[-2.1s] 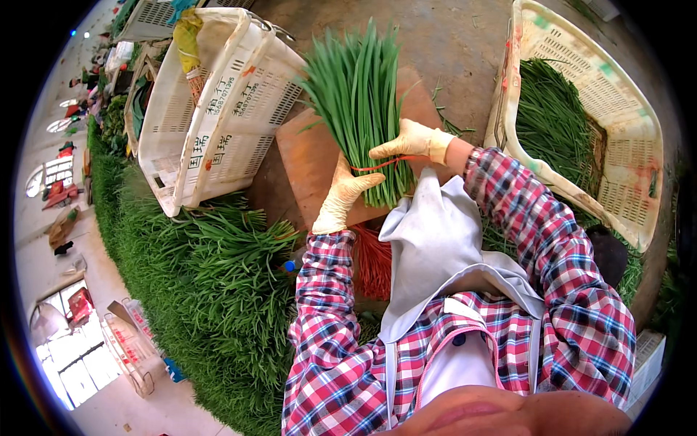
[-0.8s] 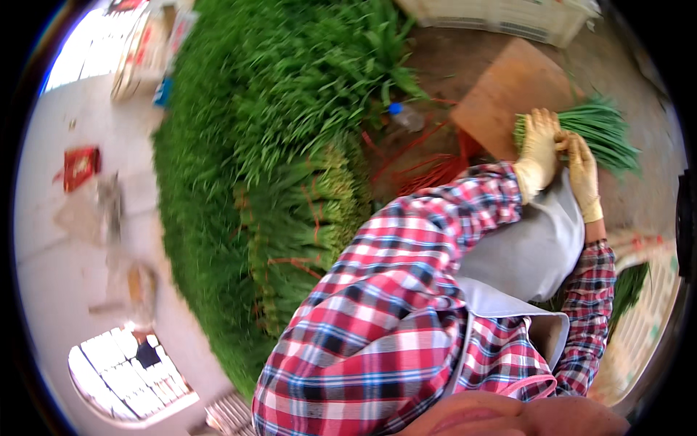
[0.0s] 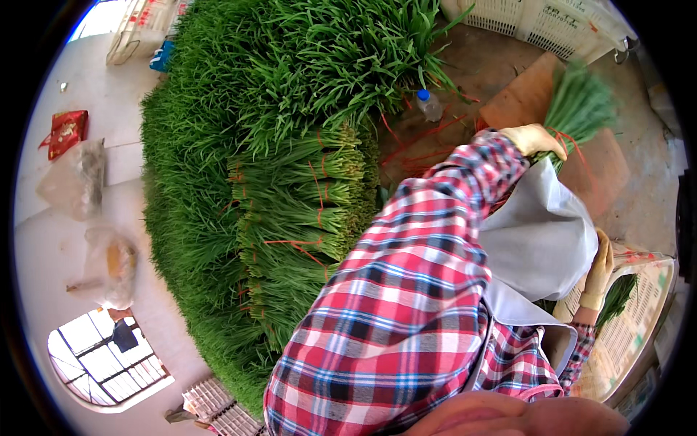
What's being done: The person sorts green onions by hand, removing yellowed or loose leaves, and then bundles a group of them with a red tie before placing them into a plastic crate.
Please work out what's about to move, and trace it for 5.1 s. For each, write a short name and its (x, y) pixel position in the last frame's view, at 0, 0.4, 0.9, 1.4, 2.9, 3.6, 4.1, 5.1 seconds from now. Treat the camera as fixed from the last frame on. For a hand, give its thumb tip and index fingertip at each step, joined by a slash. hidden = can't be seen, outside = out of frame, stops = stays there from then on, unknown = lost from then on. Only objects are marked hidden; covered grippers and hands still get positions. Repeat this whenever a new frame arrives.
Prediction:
green onion bundle with red tie: (571, 114) (448, 136) (256, 247) (306, 228) hidden hidden hidden hidden
single red tie: hidden hidden hidden hidden hidden hidden (568, 101) (512, 79)
cream plastic crate with paint marks: (623, 316) (623, 316) (623, 316) (623, 316) (623, 316) (623, 316) (623, 316) (585, 323)
left hand: (559, 158)/(549, 148) (425, 171)/(439, 179) (278, 241)/(287, 247) (339, 240)/(344, 251) (457, 180)/(449, 177) (436, 206)/(434, 201) (554, 106)/(557, 103) (526, 365)/(530, 363)
right hand: (603, 236)/(595, 230) (605, 267)/(601, 260) (595, 281)/(591, 275) (582, 292)/(580, 287) (527, 337)/(526, 334) (524, 340)/(524, 335) (530, 370)/(532, 364) (556, 407)/(558, 400)

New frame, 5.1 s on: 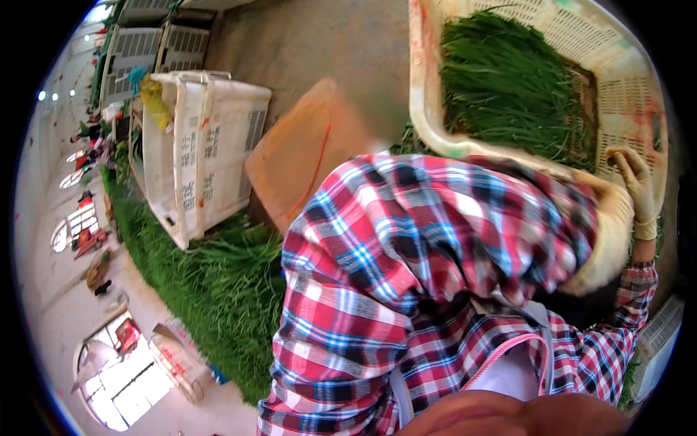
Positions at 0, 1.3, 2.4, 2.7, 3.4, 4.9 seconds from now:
cream plastic crate with paint marks: (534, 93) (515, 134) (509, 117) (500, 115) (499, 114) (494, 121)
left hand: (532, 220)/(540, 207) (500, 302)/(502, 294) (435, 155)/(428, 155) (436, 155)/(431, 155) stops
right hand: (613, 151)/(606, 146) (604, 146)/(597, 144) (450, 104)/(446, 73) (444, 119)/(436, 84) (443, 114)/(439, 96) (470, 97)/(454, 79)

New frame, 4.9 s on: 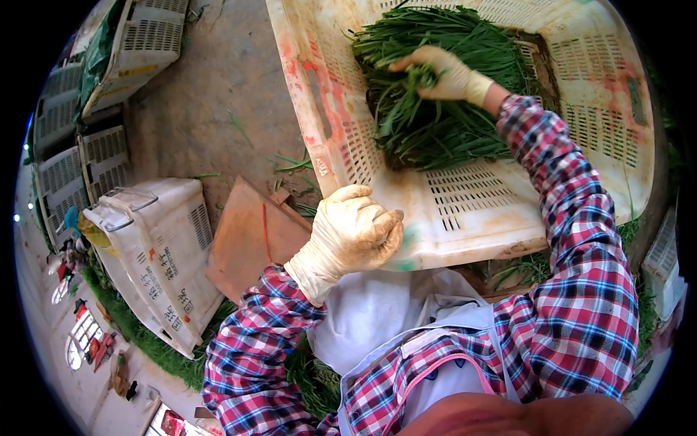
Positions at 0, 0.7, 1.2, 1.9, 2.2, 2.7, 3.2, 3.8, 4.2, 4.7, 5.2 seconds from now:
cream plastic crate with paint marks: (463, 120) (462, 118) (464, 118) (468, 108) (479, 99) (506, 41) stops
untied bunch of green onions: (419, 82) (460, 59) (406, 82) (482, 65) (537, 68) (605, 367) (546, 359) (401, 274) (402, 247) (512, 242) (386, 210)
left hand: (389, 222)/(396, 219) (386, 221)/(396, 216) (386, 220)/(397, 214) (383, 217)/(390, 214) (380, 206)/(375, 210) (559, 343)/(592, 322) (441, 366)/(443, 350) (318, 314)/(335, 284) (337, 300)/(349, 260) (447, 292)/(458, 254) (424, 225)/(429, 199)
right hand: (420, 85)/(393, 67) (443, 55)/(420, 30) (409, 117)/(384, 85) (463, 56)/(454, 34) (551, 37)/(537, 8) (584, 390)/(590, 413) (496, 391)/(479, 423) (385, 351)/(380, 352) (389, 340)/(377, 338) (480, 353)/(497, 263) (426, 274)/(430, 229)

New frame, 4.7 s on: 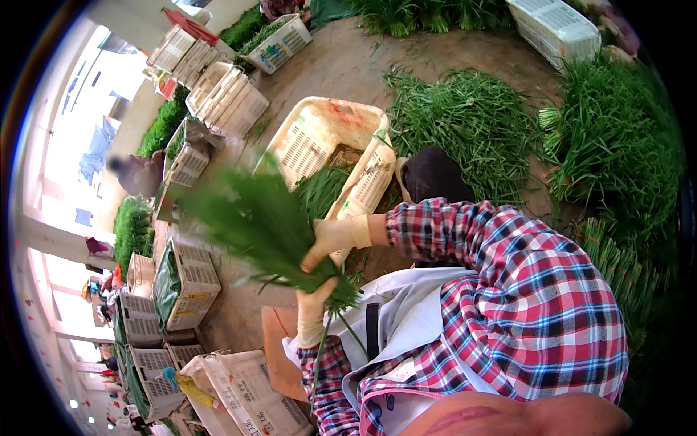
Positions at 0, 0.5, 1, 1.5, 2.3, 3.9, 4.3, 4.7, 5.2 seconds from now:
untied bunch of green onions: (278, 240) (323, 284) (366, 272) (343, 309) (341, 324) (335, 328) (331, 325) (347, 323) (353, 324)
left hand: (327, 280)/(317, 264) (368, 284)/(358, 271) (389, 279)/(382, 271) (353, 325)/(356, 316) (368, 359)/(360, 342) (364, 363)/(359, 351) (363, 359)/(362, 341) (367, 358)/(357, 339) (367, 362)/(356, 341)
right hand: (309, 273)/(292, 248) (339, 290)/(323, 270) (371, 289)/(366, 278) (345, 325)/(326, 325) (314, 253)/(312, 264) (323, 278)/(315, 267) (339, 302)/(334, 297) (337, 284)/(329, 272) (313, 231)/(315, 243)

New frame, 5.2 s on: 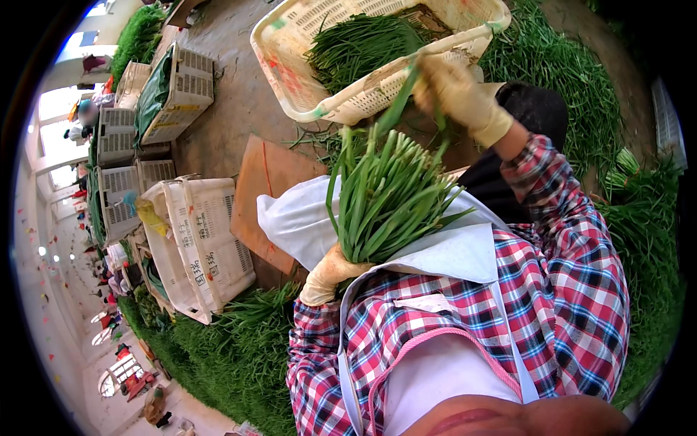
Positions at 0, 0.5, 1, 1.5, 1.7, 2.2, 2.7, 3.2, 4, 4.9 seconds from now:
untied bunch of green onions: (381, 205) (381, 202) (384, 204) (357, 201) (358, 200) (365, 196) (363, 195) (374, 200) (338, 189) (364, 185)
left hand: (377, 263)/(373, 228) (386, 256)/(383, 225) (379, 262)/(373, 226) (366, 264)/(367, 238) (371, 260)/(373, 238) (379, 256)/(379, 219) (375, 259)/(374, 230) (385, 261)/(383, 223) (361, 238)/(353, 214) (387, 249)/(386, 231)
right hand: (419, 63)/(407, 79) (395, 188)/(387, 181) (454, 85)/(452, 89) (430, 88)/(424, 79) (413, 156)/(398, 140) (405, 194)/(397, 184) (425, 81)/(421, 70) (399, 161)/(382, 157) (488, 54)/(491, 48) (399, 162)/(389, 155)

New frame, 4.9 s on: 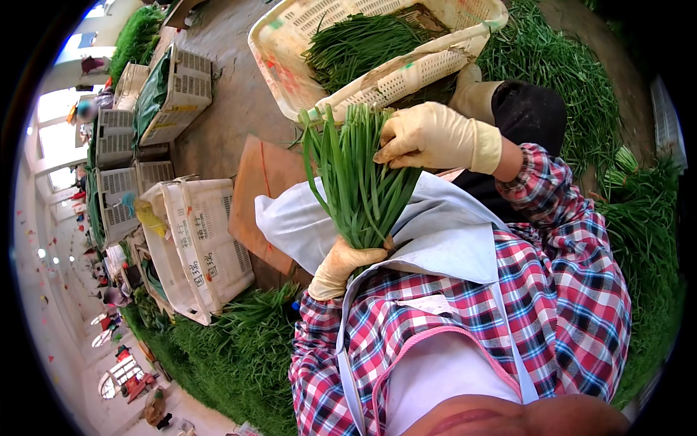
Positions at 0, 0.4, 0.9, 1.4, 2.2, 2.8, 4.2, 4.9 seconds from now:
untied bunch of green onions: (362, 187) (361, 194) (366, 194) (381, 206) (382, 212) (359, 196) (360, 188) (334, 179)
left hand: (386, 252)/(384, 233) (378, 261)/(382, 241) (387, 257)/(387, 233) (376, 265)/(376, 234) (357, 259)/(355, 227) (318, 231)/(322, 188) (326, 218)/(319, 175) (345, 229)/(338, 211)
right hand: (397, 164)/(386, 157) (417, 138)/(415, 134) (387, 163)/(374, 163) (395, 136)/(372, 96) (407, 175)/(393, 170) (400, 157)/(393, 141) (395, 169)/(385, 165) (518, 56)/(497, 32)

